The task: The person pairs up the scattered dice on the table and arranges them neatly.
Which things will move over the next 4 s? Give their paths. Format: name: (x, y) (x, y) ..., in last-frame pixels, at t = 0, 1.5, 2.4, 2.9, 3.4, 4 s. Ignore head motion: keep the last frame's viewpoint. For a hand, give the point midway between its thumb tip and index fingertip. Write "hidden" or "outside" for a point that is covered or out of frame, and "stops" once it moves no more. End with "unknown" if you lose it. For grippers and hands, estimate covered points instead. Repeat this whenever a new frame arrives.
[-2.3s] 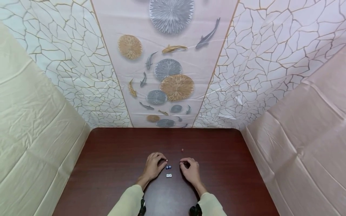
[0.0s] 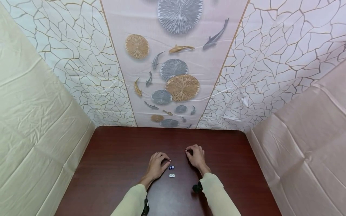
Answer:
small red die: (187, 151) (175, 160) stops
right hand: (189, 150) (178, 160) stops

